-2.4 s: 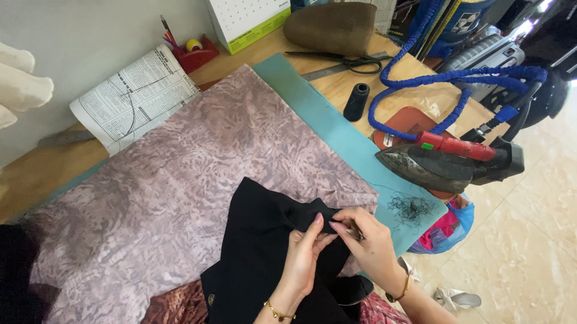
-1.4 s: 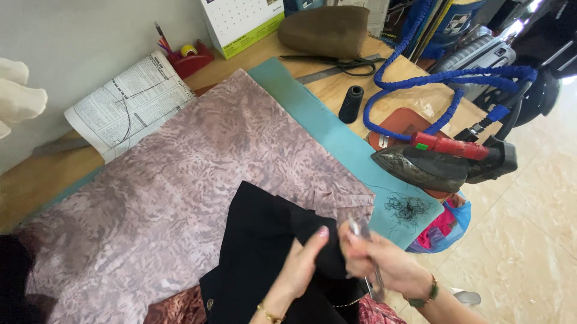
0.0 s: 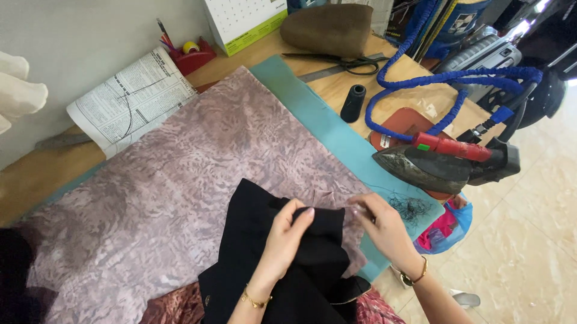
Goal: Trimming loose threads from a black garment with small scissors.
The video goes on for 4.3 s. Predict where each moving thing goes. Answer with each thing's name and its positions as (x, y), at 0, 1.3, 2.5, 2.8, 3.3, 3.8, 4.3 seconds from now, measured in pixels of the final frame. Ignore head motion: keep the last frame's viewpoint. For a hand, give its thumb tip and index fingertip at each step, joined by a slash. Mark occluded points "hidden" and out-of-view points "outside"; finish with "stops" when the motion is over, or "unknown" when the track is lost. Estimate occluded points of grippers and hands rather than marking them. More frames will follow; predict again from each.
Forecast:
black garment: (279, 257) (278, 257) (285, 260) (288, 260) (269, 261) (282, 251) (274, 242)
small metal thread snips: (368, 214) (366, 232) (381, 227) (407, 195) (317, 228) (352, 215) (325, 232)
left hand: (313, 214)/(311, 222) (313, 215)/(313, 208) (299, 210)/(303, 216) (315, 227)/(305, 219) (268, 220)/(265, 211) (254, 239)/(257, 230) (281, 250)/(287, 243)
right hand: (352, 218)/(348, 206) (353, 225)/(347, 209) (365, 211)/(363, 210) (397, 205)/(402, 185) (306, 237)/(301, 228) (353, 218)/(352, 202) (308, 233)/(300, 217)

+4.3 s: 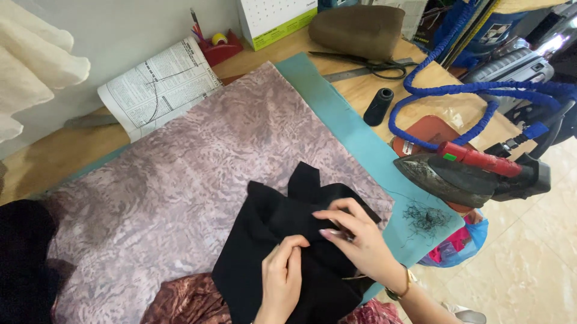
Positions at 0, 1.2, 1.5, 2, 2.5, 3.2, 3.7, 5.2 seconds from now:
black garment: (290, 238) (294, 246) (297, 245) (295, 246) (296, 246) (299, 240) (310, 244) (310, 249)
small metal thread snips: (343, 234) (355, 227) (344, 244) (360, 241) (352, 242) (376, 246) (402, 252) (366, 249)
left hand: (296, 248)/(304, 241) (311, 227)/(302, 219) (311, 226)/(306, 217) (313, 227)/(308, 219) (316, 225)/(309, 217) (332, 236)/(326, 231) (310, 224)/(317, 215) (329, 219)/(338, 206)
right hand: (325, 233)/(318, 216) (349, 227)/(347, 202) (341, 243)/(331, 219) (343, 237)/(342, 220) (353, 234)/(346, 222) (357, 233)/(360, 235) (384, 234)/(383, 237) (360, 247)/(346, 215)

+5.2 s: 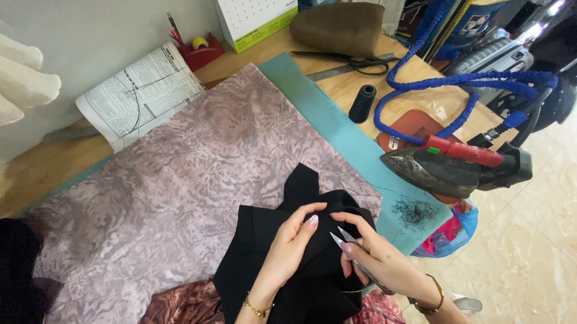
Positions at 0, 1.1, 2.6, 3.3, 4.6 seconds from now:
small metal thread snips: (353, 248) (360, 232) (428, 194) (362, 224) (382, 233)
left hand: (316, 220)/(324, 207) (313, 219)/(322, 204) (296, 248)/(301, 230) (293, 246)/(295, 245) (299, 234)/(294, 223)
right hand: (348, 247)/(333, 215) (341, 234)/(346, 227) (419, 196)/(417, 192) (355, 231)/(356, 221) (357, 230)/(361, 210)

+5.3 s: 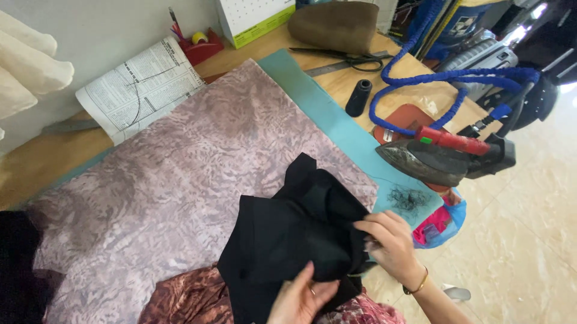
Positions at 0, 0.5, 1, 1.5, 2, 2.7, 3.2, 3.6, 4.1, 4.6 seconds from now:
black garment: (293, 238) (301, 253) (295, 263) (293, 266) (294, 268) (293, 265) (298, 269) (295, 269) (294, 267) (299, 265)
small metal thread snips: (371, 243) (393, 277) (342, 285) (342, 286) (359, 283) (373, 295) (360, 283) (367, 284) (345, 315) (376, 302)
left hand: (310, 271)/(322, 271) (299, 248)/(311, 252) (308, 262)/(330, 278) (316, 266)/(332, 285) (319, 272)/(329, 268) (321, 272)/(334, 275) (324, 274)/(336, 271) (323, 268)/(328, 287) (323, 271)/(328, 272) (305, 266)/(317, 264)
right hand: (362, 240)/(354, 227) (379, 279)/(390, 249) (335, 290)/(337, 244) (332, 294)/(337, 247) (335, 277)/(343, 267) (364, 279)/(361, 280) (339, 280)/(340, 265) (346, 275)/(352, 272) (341, 299)/(339, 294) (359, 284)/(362, 287)

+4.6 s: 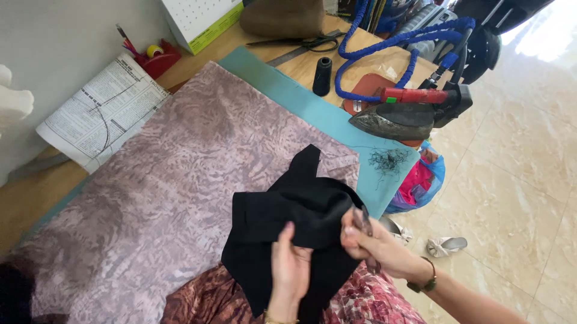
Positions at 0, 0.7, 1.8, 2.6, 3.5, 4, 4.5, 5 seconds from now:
small metal thread snips: (366, 238) (351, 235) (353, 242) (351, 244) (390, 174) (398, 151) (345, 230) (345, 231)
left hand: (296, 227)/(307, 223) (307, 227)/(317, 220) (324, 240)/(322, 228) (320, 231)/(319, 225) (287, 229)/(293, 218) (314, 230)/(307, 219) (304, 223)/(318, 220) (308, 226)/(317, 219)
right hand: (348, 228)/(351, 230) (329, 236)/(330, 227) (355, 238)/(345, 224) (351, 242)/(345, 232) (369, 181)/(373, 181) (388, 152)/(384, 146) (342, 235)/(339, 238) (339, 237)/(341, 243)

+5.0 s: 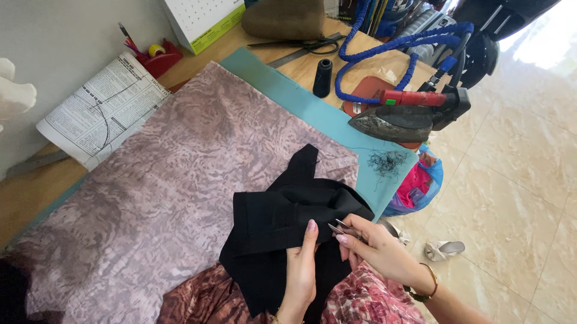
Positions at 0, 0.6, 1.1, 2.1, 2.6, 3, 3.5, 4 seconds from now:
small metal thread snips: (347, 231) (362, 235) (381, 226) (363, 246) (406, 171) (404, 152) (401, 155) (344, 228)
left hand: (310, 226)/(319, 219) (317, 227)/(325, 221) (307, 224)/(316, 217) (325, 235)/(331, 233) (292, 229)/(297, 220) (366, 291)/(368, 270) (325, 228)/(325, 222) (310, 213)/(319, 198)
right hand: (341, 237)/(343, 243) (340, 231)/(343, 221) (361, 217)/(363, 214) (345, 237)/(348, 237) (390, 172)/(395, 166) (393, 158)/(393, 144) (393, 155)/(394, 151) (337, 234)/(338, 244)

